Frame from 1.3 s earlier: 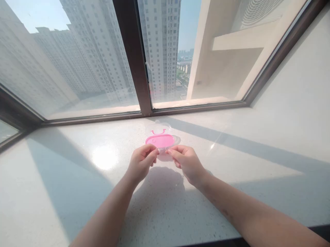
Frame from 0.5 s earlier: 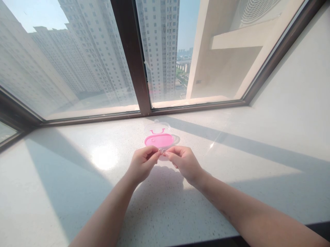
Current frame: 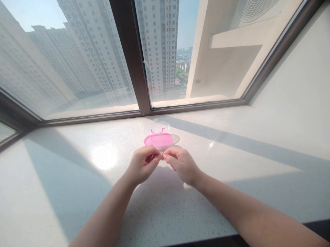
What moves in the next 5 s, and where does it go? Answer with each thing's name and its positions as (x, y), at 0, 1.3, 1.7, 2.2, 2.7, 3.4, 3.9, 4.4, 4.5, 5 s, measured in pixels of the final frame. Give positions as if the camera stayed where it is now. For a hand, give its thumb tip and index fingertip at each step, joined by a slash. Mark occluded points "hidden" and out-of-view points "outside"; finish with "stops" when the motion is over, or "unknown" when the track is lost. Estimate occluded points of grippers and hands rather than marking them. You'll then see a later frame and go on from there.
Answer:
left hand: (159, 156)/(160, 162) (164, 157)/(164, 156) (164, 156)/(165, 157) (162, 155)/(164, 156) (163, 155)/(165, 154) (168, 159)/(162, 160) (166, 159)/(170, 158) (168, 159)/(171, 158) (167, 159)/(168, 160) (167, 157)/(164, 161)
right hand: (166, 156)/(164, 163) (165, 155)/(163, 158) (165, 152)/(162, 155) (167, 151)/(163, 158) (167, 150)/(168, 161) (167, 160)/(162, 149) (169, 159)/(161, 153) stops

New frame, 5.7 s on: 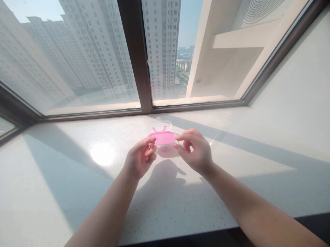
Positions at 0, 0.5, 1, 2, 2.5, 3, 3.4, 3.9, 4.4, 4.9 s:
small silver ring: (176, 141) (167, 137) (160, 134) stops
dark metal ring: hidden (141, 159) (141, 159) (143, 158) hidden hidden hidden (173, 151) (172, 155) (173, 154)
left hand: (149, 141)/(153, 140) (126, 133)/(129, 133) (127, 134)/(129, 134) (139, 154)/(140, 154) (142, 149)/(141, 152) (170, 158)/(169, 157) (171, 156)/(172, 154) (169, 152)/(168, 153) (173, 157)/(171, 157) (171, 157)/(171, 158)
right hand: (178, 146)/(177, 142) (164, 135)/(162, 135) (162, 133)/(159, 134) (146, 158)/(148, 161) (148, 160)/(147, 161) (169, 154)/(167, 156) (172, 154)/(171, 157) (175, 152)/(175, 154) (174, 157)/(176, 158) (175, 153)/(177, 156)

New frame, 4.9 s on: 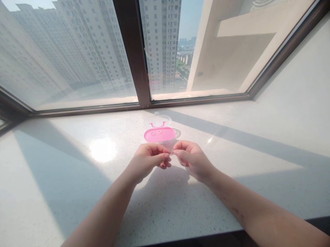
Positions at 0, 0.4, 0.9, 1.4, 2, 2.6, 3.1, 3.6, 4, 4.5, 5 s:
dark metal ring: (172, 152) (171, 153) (170, 153) (170, 152) (170, 151) (169, 149) (170, 144) (168, 143) (169, 145) (174, 147) (170, 145)
left hand: (170, 155)/(170, 156) (171, 155)/(170, 157) (170, 155)/(169, 156) (169, 151)/(165, 158) (169, 153)/(167, 152) (169, 151)/(167, 153) (171, 148)/(170, 148) (169, 146)/(169, 146) (170, 147)/(169, 147) (175, 152)/(175, 152) (171, 148)/(170, 149)

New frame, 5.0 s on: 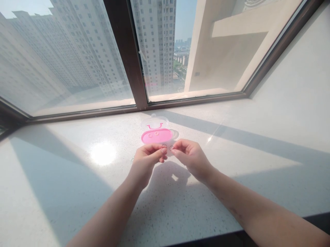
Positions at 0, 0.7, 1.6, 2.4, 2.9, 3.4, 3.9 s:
dark metal ring: (166, 147) (167, 149) (168, 149) (163, 143) (157, 142) (161, 145) (161, 145)
left hand: (167, 150)/(166, 151) (169, 151)/(168, 153) (169, 152)/(168, 153) (165, 147)/(165, 149) (159, 146)/(158, 148) (163, 147)/(160, 150) (164, 147)/(162, 150)
right hand: (172, 151)/(174, 153) (169, 154)/(169, 156) (171, 152)/(172, 153) (171, 148)/(171, 151) (167, 140)/(168, 144) (168, 149)/(167, 152) (167, 150)/(166, 154)

